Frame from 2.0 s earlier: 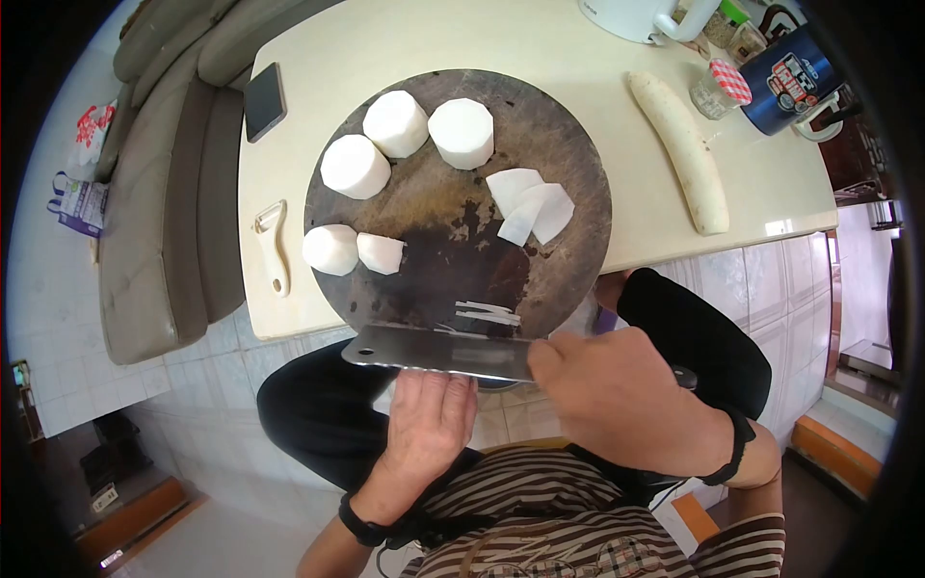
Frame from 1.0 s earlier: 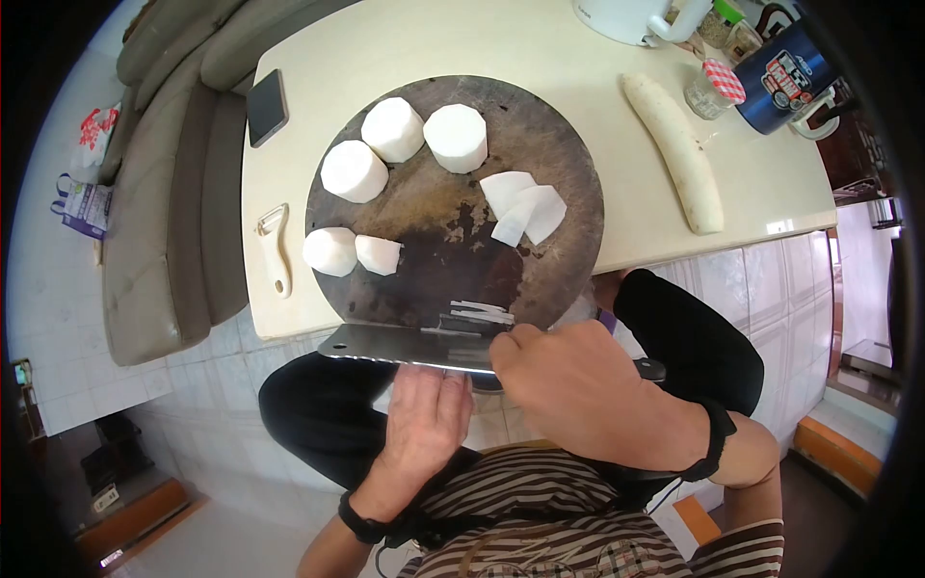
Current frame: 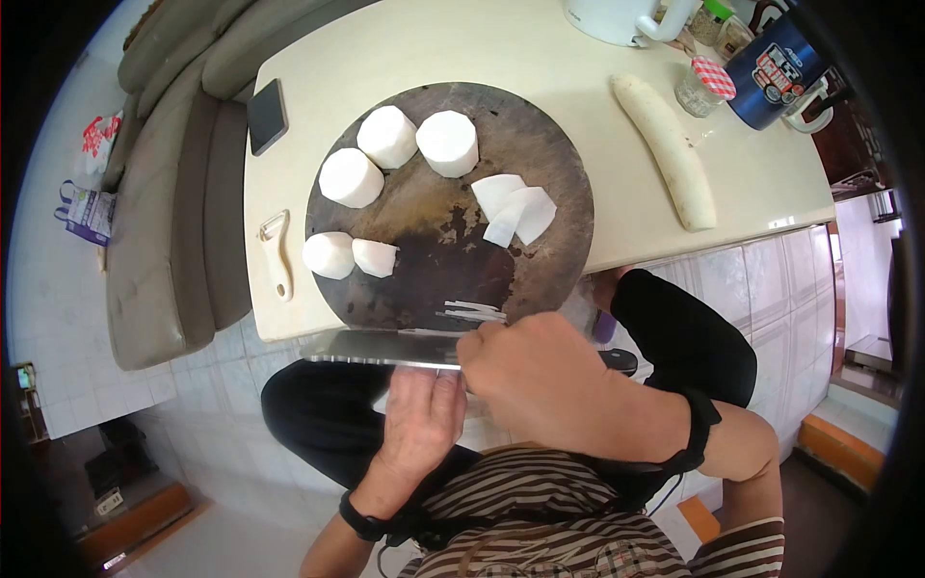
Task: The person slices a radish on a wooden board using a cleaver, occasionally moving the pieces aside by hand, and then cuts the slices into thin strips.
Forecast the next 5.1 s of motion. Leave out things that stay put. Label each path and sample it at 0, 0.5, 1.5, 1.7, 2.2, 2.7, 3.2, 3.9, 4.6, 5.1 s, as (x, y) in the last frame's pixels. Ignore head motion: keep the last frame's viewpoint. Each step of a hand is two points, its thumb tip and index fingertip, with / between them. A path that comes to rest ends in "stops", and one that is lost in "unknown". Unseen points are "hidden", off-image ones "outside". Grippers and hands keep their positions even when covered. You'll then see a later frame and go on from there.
steel cleaver with black handle: (415, 350) (437, 333) (453, 348) (461, 331) (452, 349) (465, 356) (465, 354) (432, 353) (447, 283) (454, 290)
left hand: (457, 386)/(456, 358) (455, 385)/(454, 347) (452, 381)/(452, 351) (449, 381)/(448, 347) (446, 383)/(444, 354) (445, 387)/(444, 362) (448, 387)/(446, 360) (447, 387)/(445, 367) (410, 363)/(391, 322) (384, 307)/(431, 280)
right hand: (495, 381)/(489, 362) (519, 364)/(526, 355) (545, 381)/(542, 364) (551, 373)/(548, 354) (548, 380)/(546, 361) (559, 383)/(555, 365) (558, 391)/(553, 370) (527, 390)/(519, 373) (517, 331)/(538, 333) (508, 342)/(527, 372)

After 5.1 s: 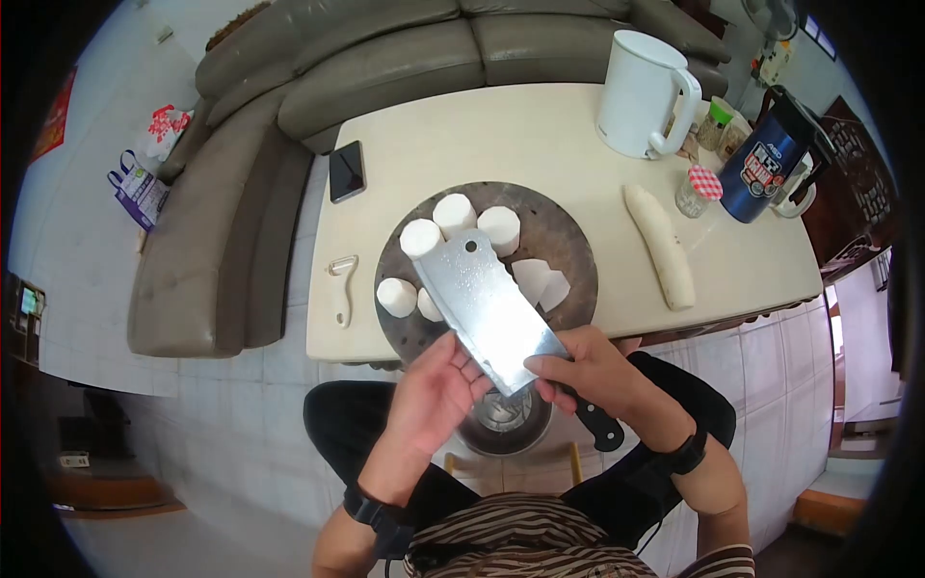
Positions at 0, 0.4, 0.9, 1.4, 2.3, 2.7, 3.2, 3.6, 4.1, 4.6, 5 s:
steel cleaver with black handle: (499, 325) (548, 295) (563, 289) (561, 294) (567, 291) (600, 274) (629, 278) (606, 289) (501, 358) (493, 387) (459, 372)
bunch of thin radish strips: (501, 353) (501, 353) (507, 364) (501, 380) (525, 402) (525, 402) (525, 402) (525, 402) hidden hidden hidden
narrow white radish slice: (530, 289) (530, 289) (530, 289) (530, 289) (530, 289) (530, 289) (535, 288) (525, 339) (471, 368) (461, 362) (460, 356)
left hand: (445, 334)/(479, 322) (460, 351)/(472, 331) (477, 402)/(503, 365) (473, 398)/(500, 374) (488, 402)/(507, 385) (517, 385)/(520, 367) (538, 316)/(537, 287) (502, 348)/(520, 326) (462, 395)/(467, 377) (457, 411)/(461, 399) (460, 407)/(464, 395)
right hand: (530, 363)/(541, 388) (566, 332)/(569, 357) (580, 332)/(584, 359) (573, 337)/(582, 369) (585, 336)/(591, 365) (613, 322)/(612, 349) (641, 327)/(637, 346) (622, 342)/(618, 355) (567, 412)/(565, 387) (559, 437)/(557, 405) (525, 412)/(527, 389)

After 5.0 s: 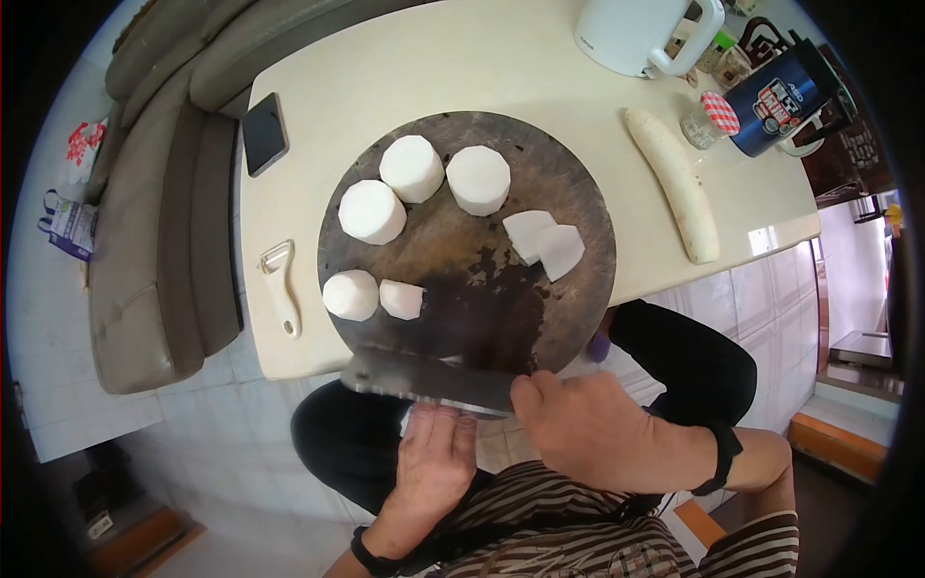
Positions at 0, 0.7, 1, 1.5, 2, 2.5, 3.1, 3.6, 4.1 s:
steel cleaver with black handle: (455, 387) (454, 401) (438, 396) (451, 399) (454, 400) (455, 400) (456, 398) (453, 396) (447, 391)
narrow white radish slice: (451, 360) (456, 375) (454, 373) (466, 379) (467, 382) (471, 385) (475, 388) (470, 394) (464, 402)
right hand: (548, 426)/(548, 399) (547, 437)/(541, 412) (529, 432)/(523, 408) (536, 438)/(535, 417) (543, 436)/(537, 414) (542, 435)/(539, 415) (539, 435)/(538, 417) (540, 431)/(536, 415) (536, 419)/(530, 407)

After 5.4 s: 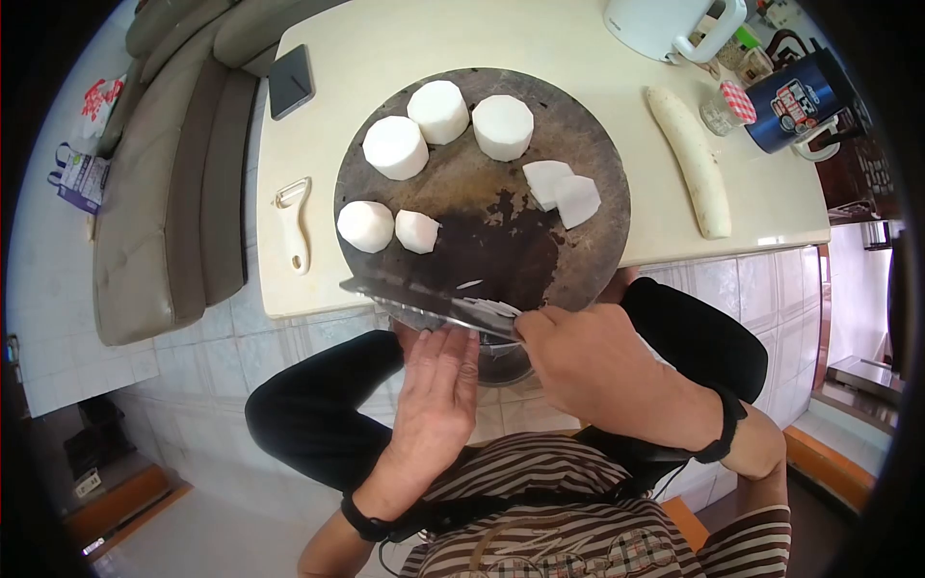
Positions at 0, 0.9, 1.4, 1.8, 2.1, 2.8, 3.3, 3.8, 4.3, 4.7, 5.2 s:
steel cleaver with black handle: (457, 312) (459, 330) (455, 306) (504, 253) (518, 241) (545, 238) (552, 238) (563, 244) (576, 259) (584, 243) (634, 210)
narrow white radish slice: (490, 308) (486, 314) (468, 302) (480, 299) (484, 318) (508, 336) stops
left hand: (466, 365)/(471, 336) (457, 367)/(462, 335) (458, 374)/(472, 334) (475, 334)/(485, 278) (492, 356)/(507, 322) (498, 352)/(520, 311) (488, 300)/(511, 258) (510, 357)/(530, 345) (515, 364)/(514, 286) (490, 352)/(509, 308) (513, 370)/(518, 353)
right hand: (540, 359)/(539, 341) (548, 363)/(548, 349) (531, 340)/(536, 331) (571, 301)/(577, 302) (587, 301)/(596, 298) (608, 305)/(614, 301) (610, 300)/(618, 301) (620, 306)/(629, 309) (626, 328)/(637, 362) (621, 310)/(630, 339) (667, 292)/(672, 325)

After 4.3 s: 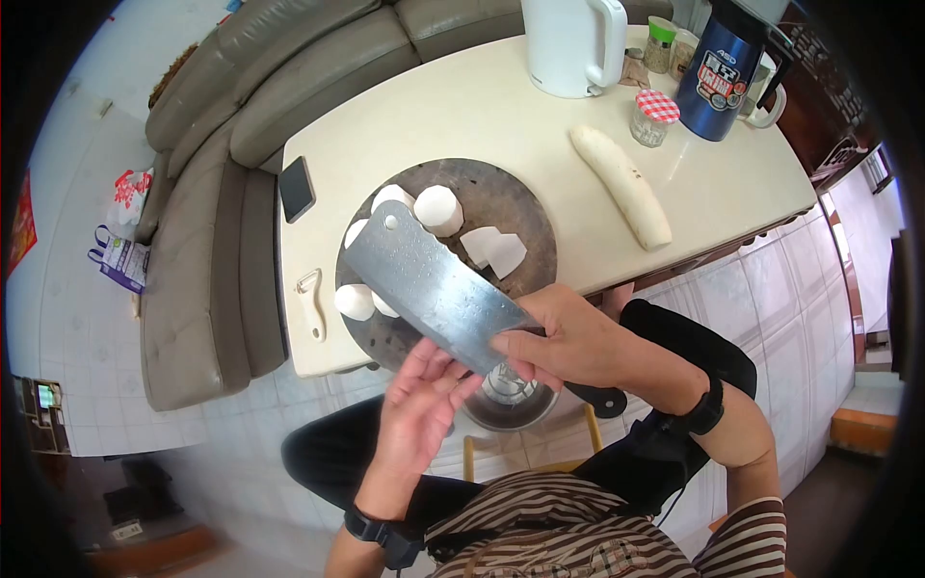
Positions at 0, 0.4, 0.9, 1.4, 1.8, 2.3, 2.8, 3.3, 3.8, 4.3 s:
steel cleaver with black handle: (455, 301) (464, 288) (484, 256) (569, 181) (568, 180) (450, 337) (464, 358) (453, 356) (447, 355) (434, 359)
wide white radish slice: (506, 254) (506, 254) (506, 254) (506, 254) (499, 272) (461, 369) (447, 342) stops
left hand: (446, 384)/(447, 329) (432, 378)/(448, 346) (472, 397)/(474, 383) (509, 285)/(507, 255) (480, 290)/(496, 261) (439, 395)/(449, 362) (444, 392)/(446, 379) (448, 401)/(447, 385) stops
right hand: (507, 343)/(532, 370) (506, 331)/(524, 353) (530, 308)/(551, 334) (603, 240)/(609, 271) (603, 240)/(614, 274) (530, 377)/(527, 359) (541, 395)/(529, 360) (527, 385)/(519, 357) (521, 379)/(515, 357) (513, 386)/(503, 362)

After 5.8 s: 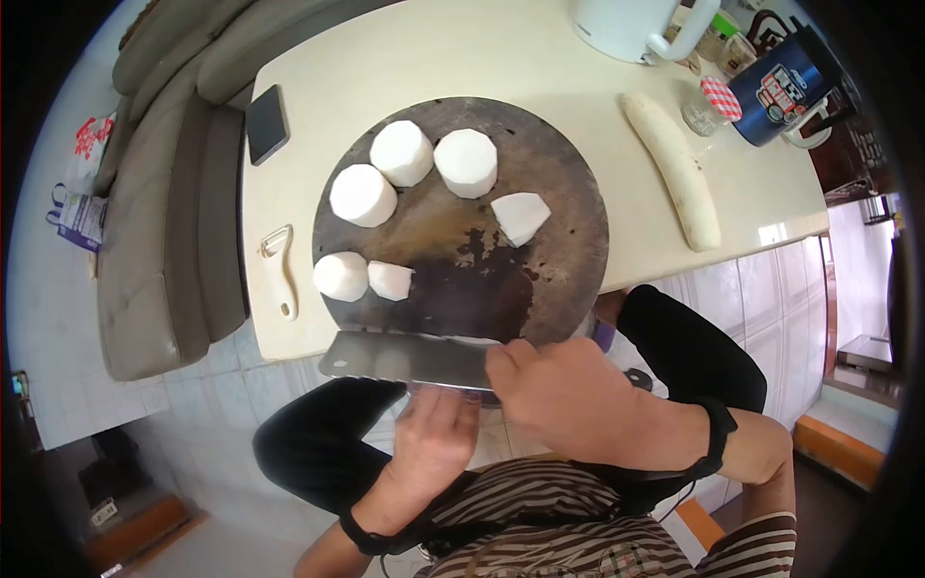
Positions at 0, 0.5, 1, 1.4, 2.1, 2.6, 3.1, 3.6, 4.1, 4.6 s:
steel cleaver with black handle: (434, 361) (431, 362) (431, 365) (447, 370) (434, 360) (433, 372) (435, 379) stops
right hand: (527, 398)/(521, 378) (523, 395)/(518, 376) (523, 396)/(519, 378) (537, 403)/(530, 385) (528, 397)/(517, 371) (528, 406)/(514, 378) (527, 417)/(511, 387) (539, 413)/(525, 388) (540, 416)/(530, 391) (544, 407)/(535, 391)

